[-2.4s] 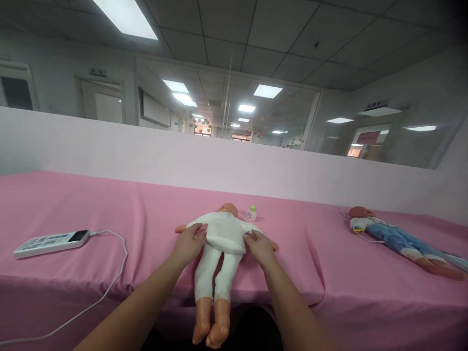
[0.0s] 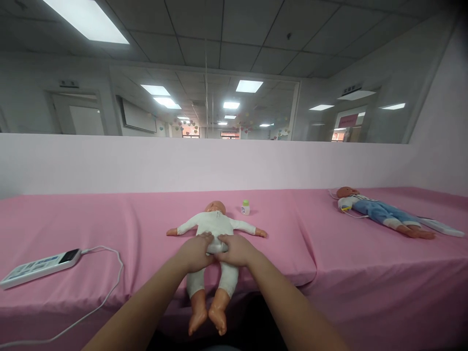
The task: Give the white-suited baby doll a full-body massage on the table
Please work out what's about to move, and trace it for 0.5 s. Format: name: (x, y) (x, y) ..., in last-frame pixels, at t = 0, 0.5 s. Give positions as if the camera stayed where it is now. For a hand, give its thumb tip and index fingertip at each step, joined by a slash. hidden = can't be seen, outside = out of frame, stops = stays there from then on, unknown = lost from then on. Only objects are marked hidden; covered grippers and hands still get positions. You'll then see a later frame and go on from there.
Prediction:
left hand: (215, 254)/(214, 236) (216, 242)/(217, 235)
right hand: (216, 255)/(217, 242) (217, 241)/(218, 242)

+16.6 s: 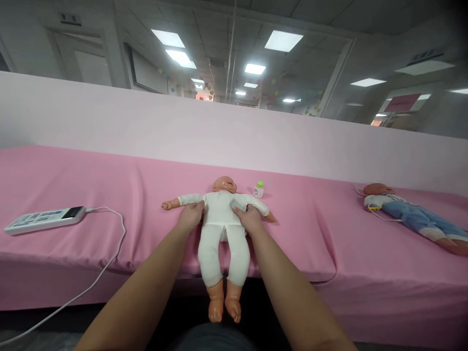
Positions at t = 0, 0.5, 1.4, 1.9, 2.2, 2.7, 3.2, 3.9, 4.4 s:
baby doll in white suit: (222, 219) (225, 219) (224, 226) (225, 231) stops
left hand: (205, 200)/(207, 211) (209, 191)/(211, 192) (224, 182)/(219, 181) (224, 185)/(221, 184) stops
right hand: (234, 206)/(239, 205) (242, 199)/(247, 205) (231, 181)/(230, 178) (232, 185)/(231, 182) stops

